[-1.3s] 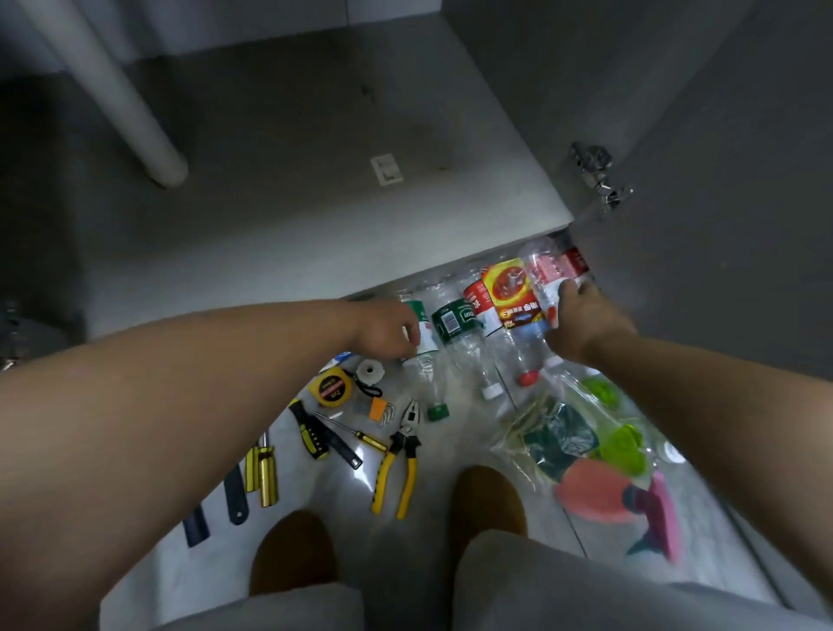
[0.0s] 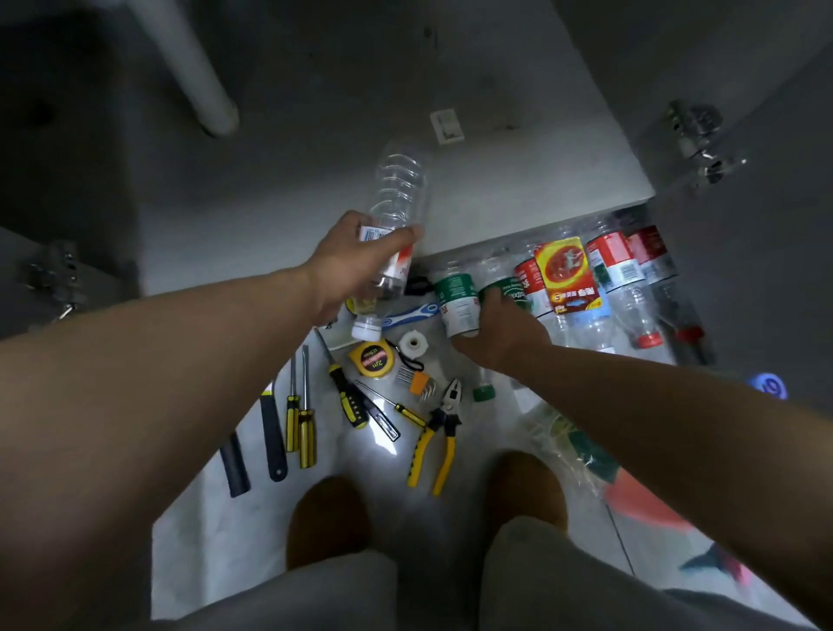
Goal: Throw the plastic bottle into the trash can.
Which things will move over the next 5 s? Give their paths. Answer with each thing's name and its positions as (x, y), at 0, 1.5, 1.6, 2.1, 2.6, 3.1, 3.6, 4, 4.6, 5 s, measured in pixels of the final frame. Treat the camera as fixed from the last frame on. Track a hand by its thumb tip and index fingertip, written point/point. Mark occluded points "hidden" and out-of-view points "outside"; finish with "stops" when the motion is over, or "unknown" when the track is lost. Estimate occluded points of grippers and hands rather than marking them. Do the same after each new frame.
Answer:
clear bottle with white and red label, white cap: (389, 245) outside outside outside outside outside outside outside stops
bottle with green and white label, green cap: (461, 319) outside outside outside outside stops

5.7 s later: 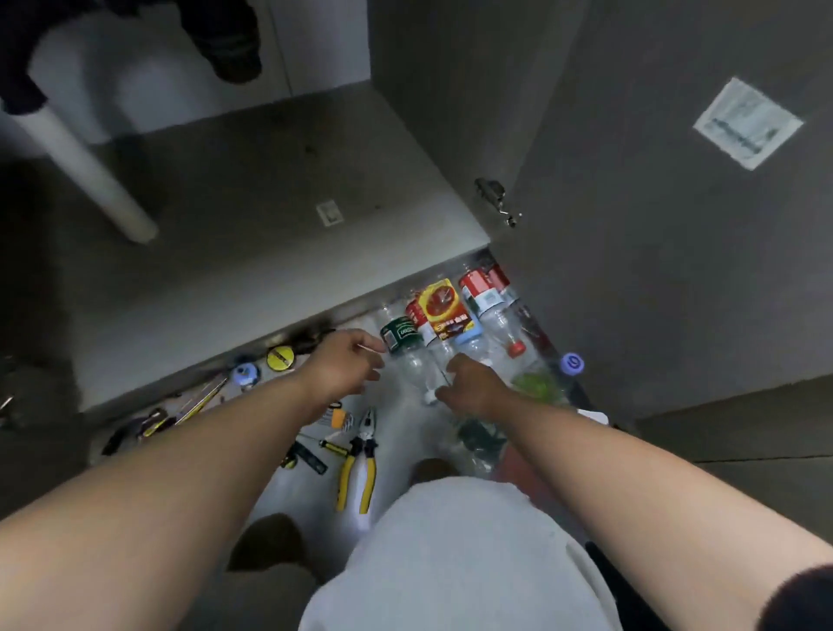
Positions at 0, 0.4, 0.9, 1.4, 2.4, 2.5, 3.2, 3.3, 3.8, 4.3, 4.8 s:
bottle with dark green label, white cap: (407, 347) (407, 347) (374, 359) (352, 371) (477, 291) (556, 323) outside outside outside outside outside
bottle with red label and red cap: (427, 328) (427, 328) (427, 328) (427, 328) (559, 414) (696, 503) outside outside outside stops
left hand: (374, 359)/(386, 356) (358, 382)/(366, 383) (394, 361)/(377, 349) (373, 369)/(360, 358) (557, 327)/(500, 327) (699, 383)/(585, 376) outside outside outside outside (734, 495)/(693, 467)
right hand: (435, 390)/(448, 368) (404, 390)/(430, 373) (391, 422)/(382, 403) (420, 368)/(458, 343) (577, 351)/(596, 330) (744, 411)/(777, 394) outside outside outside outside outside/(720, 630)

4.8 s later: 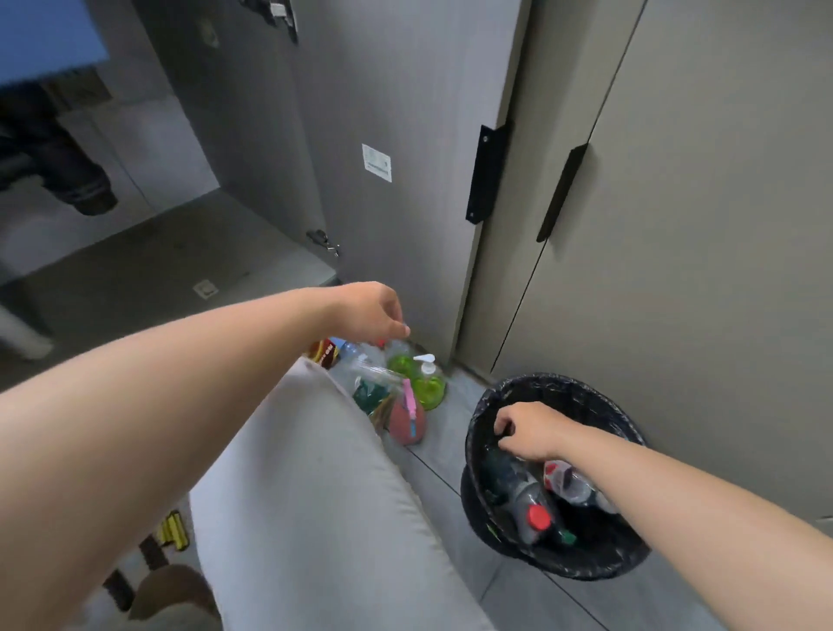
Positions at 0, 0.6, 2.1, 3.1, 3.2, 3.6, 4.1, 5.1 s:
clear bottle with blue label: (336, 338) (336, 338) (289, 370) (442, 320) (473, 341) (481, 368) (506, 366) (570, 475)
bottle with red label and red cap: (346, 316) (346, 316) (346, 316) (562, 387) (601, 430) (541, 460) (534, 487) (534, 487)
left hand: (407, 329)/(397, 327) (273, 349)/(275, 343) (280, 337)/(275, 350) (454, 334)/(440, 317) (489, 361)/(474, 344) (493, 381)/(478, 359) (517, 408)/(486, 364) (427, 349)/(423, 346)
right hand: (503, 440)/(497, 437) (329, 342)/(334, 336) (332, 344)/(356, 324) (567, 384)/(578, 381) (615, 436)/(627, 429) (544, 466)/(557, 450) (508, 357)/(486, 368) (519, 395)/(515, 387)

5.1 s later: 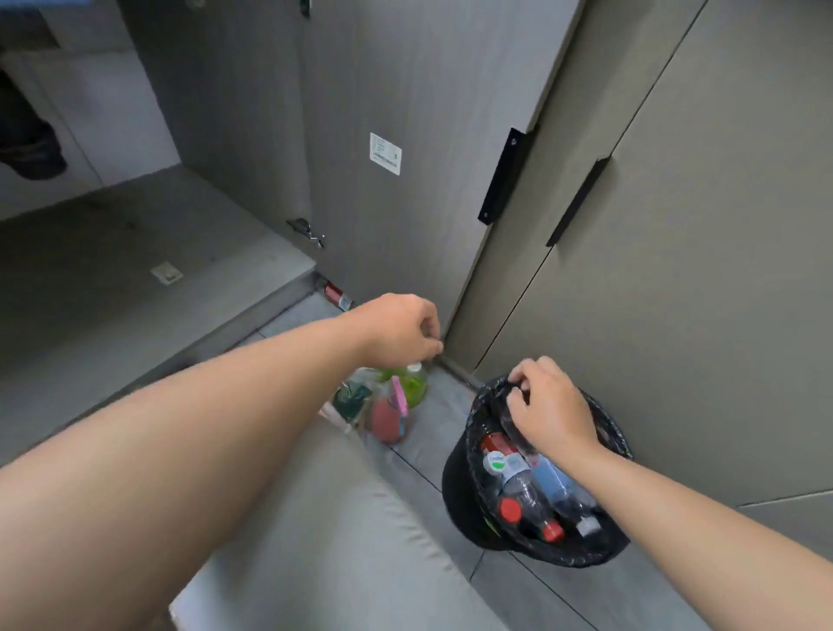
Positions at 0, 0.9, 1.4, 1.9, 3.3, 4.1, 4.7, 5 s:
bottle with red label and red cap: (341, 299) (341, 299) (341, 299) (334, 295) (319, 301) (575, 432) (520, 471) (520, 471)
yellow and red packet: hidden (288, 351) (240, 377) (234, 395) (247, 306) (487, 368) (486, 401) (498, 394)
left hand: (443, 346)/(437, 344) (216, 385)/(225, 388) (245, 365)/(242, 366) (234, 388)/(235, 386) (247, 312)/(250, 312) (480, 370)/(474, 375) (481, 402)/(466, 401) (494, 408)/(480, 410)
right hand: (521, 393)/(516, 385) (280, 357)/(280, 334) (234, 365)/(244, 361) (318, 324)/(333, 292) (291, 304)/(315, 301) (582, 450)/(593, 448) (536, 377)/(518, 387) (508, 405)/(506, 387)

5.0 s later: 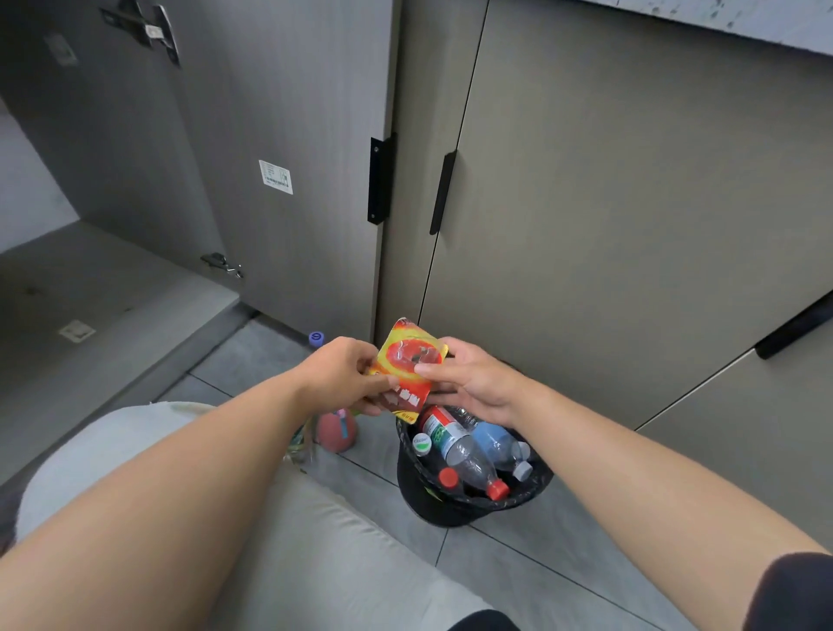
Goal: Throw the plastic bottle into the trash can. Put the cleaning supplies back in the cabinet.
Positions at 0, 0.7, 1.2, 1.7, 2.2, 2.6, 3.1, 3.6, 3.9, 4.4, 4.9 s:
yellow and red packet: (407, 368) (494, 403) (480, 399) (466, 396) (450, 393) (450, 393) (450, 393) hidden hidden hidden hidden
purple-capped bottle of green liquid: (316, 341) (316, 341) (316, 341) (316, 341) (268, 345) (215, 363) (171, 398) (133, 408) (145, 406) (182, 389) (249, 341)
green soap pump bottle: (354, 393) (354, 393) (354, 393) (354, 393) (354, 393) (354, 393) (346, 385) (257, 337) (243, 330) stops
left hand: (401, 377)/(391, 383) (375, 381)/(371, 392) (299, 293)/(303, 302) (158, 331)/(173, 366) (214, 391)/(206, 380) (240, 378)/(213, 349) (201, 387)/(166, 380) (157, 391)/(122, 388) (167, 389)/(134, 384) (204, 386)/(170, 370) (194, 401)/(180, 391)
right hand: (415, 374)/(417, 362) (516, 403)/(505, 379) (406, 356)/(386, 349) (322, 350)/(317, 328) (274, 334)/(267, 328) (242, 335)/(231, 322) (330, 353)/(329, 352) (247, 314)/(248, 314) (230, 304)/(225, 299) (169, 377)/(161, 365) (228, 326)/(237, 324)

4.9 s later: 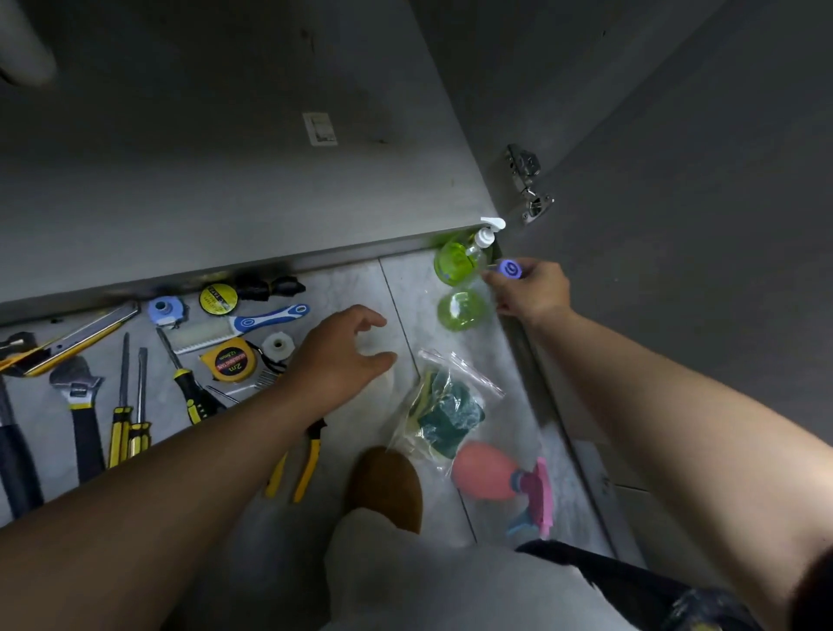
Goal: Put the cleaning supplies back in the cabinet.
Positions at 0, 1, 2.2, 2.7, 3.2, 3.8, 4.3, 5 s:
purple-capped bottle of green liquid: (478, 298) (491, 286) stops
pink spray bottle: (500, 476) (510, 473) (428, 266) (438, 264) stops
zip bag of green sponges: (446, 411) (446, 411) (445, 411) (461, 382) (460, 375) (459, 384) (451, 351) (498, 358)
left hand: (395, 355)/(386, 321) (441, 444)/(457, 418) (432, 307)/(418, 262) (449, 317)/(435, 345) (436, 330)/(454, 343) (452, 353)/(450, 369) (469, 347)/(437, 351) (362, 360)/(367, 353)
right hand: (481, 272)/(492, 276) (547, 464)/(558, 480) (434, 408)/(431, 408) (459, 381)/(450, 371) (467, 376)/(448, 366) (467, 389)/(445, 380) (477, 367)/(455, 367) (529, 364)/(531, 419)

